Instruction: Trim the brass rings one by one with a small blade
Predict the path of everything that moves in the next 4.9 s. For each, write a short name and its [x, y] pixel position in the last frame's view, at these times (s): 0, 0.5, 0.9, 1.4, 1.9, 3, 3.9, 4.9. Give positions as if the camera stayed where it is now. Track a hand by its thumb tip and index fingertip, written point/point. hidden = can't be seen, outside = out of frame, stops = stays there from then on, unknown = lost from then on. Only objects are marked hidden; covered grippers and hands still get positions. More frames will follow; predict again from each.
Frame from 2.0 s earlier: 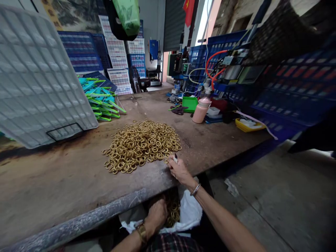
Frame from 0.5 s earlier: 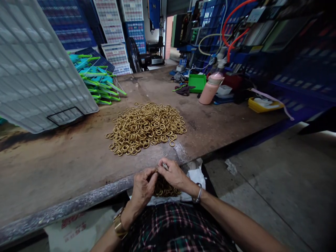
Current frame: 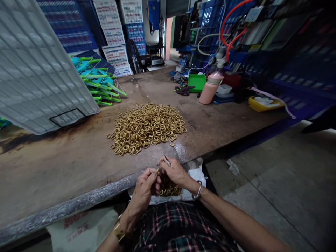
small blade: [167, 161] [160, 172] [160, 170] [159, 173] [173, 143] [161, 158] [161, 166] [153, 149]
brass ring: [172, 143] [172, 143] [172, 143] [172, 143] [172, 143] [155, 168] [152, 168] [143, 173]
left hand: [157, 171]/[159, 176] [156, 170]/[157, 177] [157, 171]/[157, 179] [155, 170]/[156, 177] [156, 171]/[159, 176] [151, 170]/[154, 168] [151, 167]/[153, 174] [147, 169]/[151, 174]
right hand: [161, 163]/[159, 167] [163, 173]/[159, 171] [165, 172]/[160, 169] [161, 174]/[157, 172] [174, 146]/[175, 143] [156, 165]/[156, 167] [158, 166]/[156, 169] [155, 151]/[152, 147]

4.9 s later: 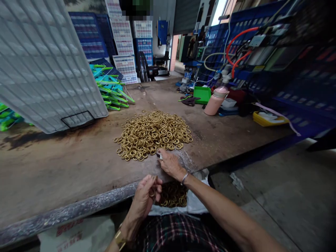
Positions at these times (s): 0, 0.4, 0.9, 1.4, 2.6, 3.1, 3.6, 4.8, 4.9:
small blade: [160, 155] [155, 152] [162, 156] [163, 164] [159, 175] [158, 172] [159, 159] [161, 161] [162, 161]
brass ring: [153, 179] [143, 182] hidden hidden hidden hidden hidden hidden hidden
brass ring: hidden hidden [155, 164] [156, 169] [155, 172] [155, 171] [155, 170] hidden hidden
brass ring: hidden hidden [154, 153] [154, 153] [154, 153] [154, 153] [154, 153] [154, 166] [154, 167]
left hand: [156, 176]/[159, 182] [144, 172]/[146, 175] [151, 169]/[153, 162] [156, 172]/[159, 174] [155, 170]/[154, 176] [154, 171]/[156, 177] [152, 172]/[154, 180] [155, 167]/[156, 171] [154, 166]/[156, 171]
right hand: [161, 158]/[158, 153] [157, 153]/[154, 151] [157, 162]/[156, 164] [156, 166]/[158, 173] [162, 176]/[157, 173] [163, 175]/[158, 173] [162, 162]/[159, 159] unknown

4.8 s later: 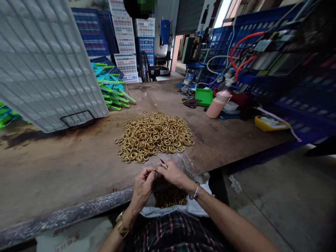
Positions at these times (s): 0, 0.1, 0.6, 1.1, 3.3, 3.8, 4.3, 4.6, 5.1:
small blade: [163, 164] [163, 165] [165, 162] [161, 173] hidden hidden [170, 164] [169, 165] [172, 174]
brass ring: hidden hidden hidden hidden hidden hidden [163, 168] [162, 171] [161, 180]

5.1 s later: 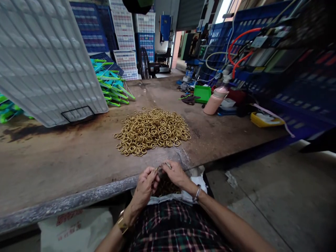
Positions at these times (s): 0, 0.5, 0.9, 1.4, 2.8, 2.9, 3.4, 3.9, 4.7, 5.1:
small blade: [168, 165] [161, 173] [160, 172] [159, 172] [180, 148] [177, 152] [169, 157] [165, 159] [161, 156] [161, 156]
brass ring: hidden hidden hidden hidden [176, 146] [169, 153] [161, 164] [158, 164] [155, 160] [154, 159]
left hand: [156, 169]/[157, 177] [156, 170]/[156, 177] [157, 169]/[155, 178] [156, 169]/[154, 178] [159, 169]/[157, 168] [158, 166]/[158, 166] [159, 166]/[161, 168] [160, 164]/[159, 171] [157, 157]/[156, 165] [157, 156]/[156, 165]
right hand: [162, 164]/[161, 171] [165, 176]/[158, 174] [164, 175]/[158, 173] [164, 174]/[159, 172] [176, 149]/[174, 149] [172, 153]/[170, 151] [162, 161]/[160, 162] [160, 162]/[162, 166] [155, 156]/[155, 161] [156, 156]/[155, 161]

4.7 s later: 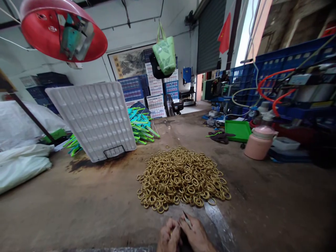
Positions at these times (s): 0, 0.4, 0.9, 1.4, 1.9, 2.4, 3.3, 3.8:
small blade: [187, 220] [186, 219] [192, 227] [187, 249] [187, 248] [194, 225] [204, 215] [191, 223]
brass ring: [178, 225] [178, 223] [182, 236] [183, 244] [182, 242] outside hidden hidden
brass ring: hidden hidden hidden hidden hidden hidden [193, 217] [183, 238]
left hand: [181, 223]/[180, 235] [180, 221]/[180, 235] [182, 234]/[181, 246] [183, 245]/outside [181, 244]/outside outside [178, 235]/[178, 235] [180, 238]/[184, 231]
right hand: [179, 218]/[179, 226] [179, 218]/[179, 226] [184, 225]/[185, 237] outside/[182, 248] outside/[184, 246] [200, 234]/[192, 225] [197, 215]/[196, 216] [184, 237]/[185, 234]

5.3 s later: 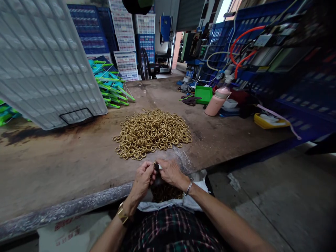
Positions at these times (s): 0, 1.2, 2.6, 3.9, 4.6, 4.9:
small blade: [159, 167] [164, 156] [161, 165] [159, 170] [182, 147] [182, 144]
left hand: [155, 164]/[154, 167] [154, 167]/[152, 170] [151, 166]/[150, 167] [154, 168]/[154, 174] [171, 193]/[170, 197] [165, 187]/[163, 189]
right hand: [161, 168]/[157, 168] [160, 158]/[159, 164] [153, 164]/[152, 169] [161, 173]/[157, 175] [181, 147]/[181, 145] [180, 144]/[181, 143]

